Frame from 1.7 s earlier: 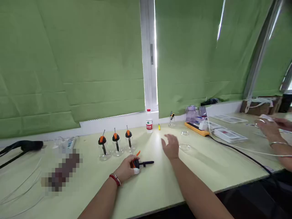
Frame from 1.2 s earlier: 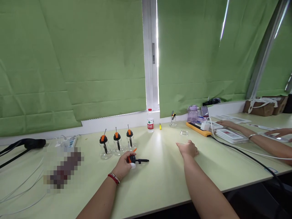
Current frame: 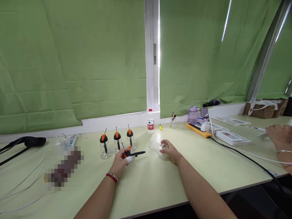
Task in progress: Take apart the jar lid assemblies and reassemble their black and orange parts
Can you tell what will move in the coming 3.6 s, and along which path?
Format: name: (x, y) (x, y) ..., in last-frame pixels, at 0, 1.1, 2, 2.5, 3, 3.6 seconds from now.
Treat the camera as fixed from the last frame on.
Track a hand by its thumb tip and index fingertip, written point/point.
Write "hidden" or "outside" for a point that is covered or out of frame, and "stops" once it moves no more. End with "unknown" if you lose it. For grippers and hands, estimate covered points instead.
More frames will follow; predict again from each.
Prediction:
black and orange pump lid with metal spout: (127, 153) (133, 158) stops
clear jar: (156, 148) (147, 158) (147, 161) (147, 158) stops
black pump tube: (140, 153) (145, 159) (145, 161) (145, 159) stops
left hand: (132, 157)/(131, 150) (141, 164)/(139, 155) (142, 168)/(140, 158) (142, 166)/(139, 156) stops
right hand: (161, 151)/(162, 143) (151, 161)/(150, 152) (151, 162)/(150, 153) (152, 149)/(149, 147) (155, 164)/(149, 144) (152, 154)/(148, 148)

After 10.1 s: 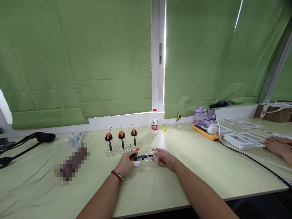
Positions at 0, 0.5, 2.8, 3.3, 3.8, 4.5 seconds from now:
black and orange pump lid with metal spout: (134, 157) (135, 156) hidden (133, 135) (134, 136) (134, 147)
clear jar: (148, 156) (149, 157) hidden (135, 144) (136, 147) (134, 161)
black pump tube: (147, 156) (148, 156) hidden (134, 142) (136, 144) (134, 160)
clear jar with black and orange lid: hidden hidden (150, 141) (151, 137) (158, 133) (158, 132)
clear jar with black and orange lid: hidden hidden (159, 134) (161, 126) stops
right hand: (155, 152)/(151, 151) (156, 150)/(152, 152) (158, 141)/(161, 138) (150, 151)/(144, 145) (153, 147)/(150, 146) (147, 142)/(149, 147)

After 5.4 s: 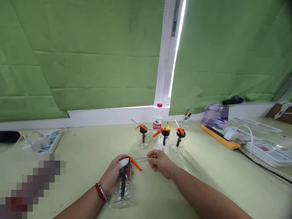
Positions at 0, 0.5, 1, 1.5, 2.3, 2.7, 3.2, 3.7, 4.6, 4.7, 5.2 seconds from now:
black and orange pump lid with metal spout: (126, 161) (127, 161) (127, 161) (123, 159) (117, 162) (118, 171) (118, 170) (118, 169) (120, 170) (119, 168) (118, 163)
clear jar: (123, 190) (122, 190) (122, 190) (124, 187) (137, 177) (141, 178) (142, 176) (142, 174) (144, 174) (143, 174) (194, 159)
black pump tube: (123, 186) (123, 187) (123, 186) (124, 184) (137, 175) (141, 175) (141, 173) (141, 170) (141, 174) (140, 171) (137, 160)
left hand: (130, 160)/(130, 159) (131, 159)/(130, 158) (130, 159)/(130, 159) (126, 157)/(127, 159) (122, 161)/(123, 154) (123, 163)/(124, 170) unknown
right hand: (146, 157)/(148, 157) (146, 154)/(148, 158) (146, 157)/(149, 157) (147, 167)/(143, 169) (148, 169)/(142, 168) (152, 165)/(144, 166) (157, 188)/(150, 149) (155, 189)/(146, 162) (151, 191)/(143, 162) (151, 192)/(141, 177) (190, 168)/(195, 154)

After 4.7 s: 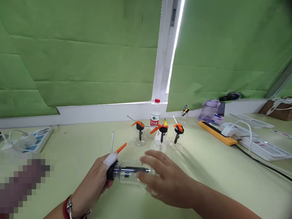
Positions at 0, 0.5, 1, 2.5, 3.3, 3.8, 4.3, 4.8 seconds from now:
black and orange pump lid with metal spout: (112, 168) (112, 163) (114, 166) (130, 170) stops
clear jar: (139, 175) (192, 156) stops
black pump tube: (136, 171) (133, 159) (135, 162) (144, 169) (143, 167) stops
left hand: (117, 155)/(116, 171) (116, 153)/(115, 166) (120, 154)/(119, 165) (137, 172)/(131, 176) (138, 169)/(131, 174) stops
right hand: (148, 194)/(137, 178) (189, 166)/(193, 151) (191, 160)/(204, 144) (148, 171)/(143, 164) stops

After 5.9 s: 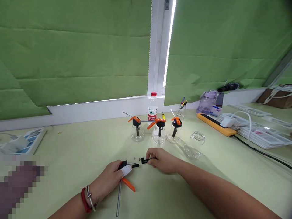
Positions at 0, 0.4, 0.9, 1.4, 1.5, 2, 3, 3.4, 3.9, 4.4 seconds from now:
black and orange pump lid with metal spout: (123, 165) (124, 167) (123, 166) (123, 166) (123, 166) (123, 166) (123, 166) (124, 169) (124, 170) (132, 173)
black pump tube: (146, 161) (152, 155) (159, 147) (160, 149) (159, 148) (147, 158) (149, 155) stops
small metal spring: hidden (147, 160) (152, 152) (148, 158) (148, 158) (145, 155) hidden hidden hidden (151, 153)
left hand: (133, 165)/(126, 174) (133, 169)/(131, 173) (132, 168)/(132, 171) (132, 168)/(131, 172) (132, 168)/(131, 172) (132, 168)/(131, 172) (132, 169)/(130, 173) (131, 173)/(127, 175) (132, 177)/(127, 176) (135, 185)/(139, 181)
right hand: (150, 161)/(147, 160) (152, 154)/(151, 156) (159, 147)/(158, 150) (160, 149)/(159, 152) (159, 149)/(157, 151) (149, 163)/(145, 157) (147, 160)/(141, 153) (140, 167)/(132, 159) (140, 170)/(132, 164) (138, 174)/(143, 178)

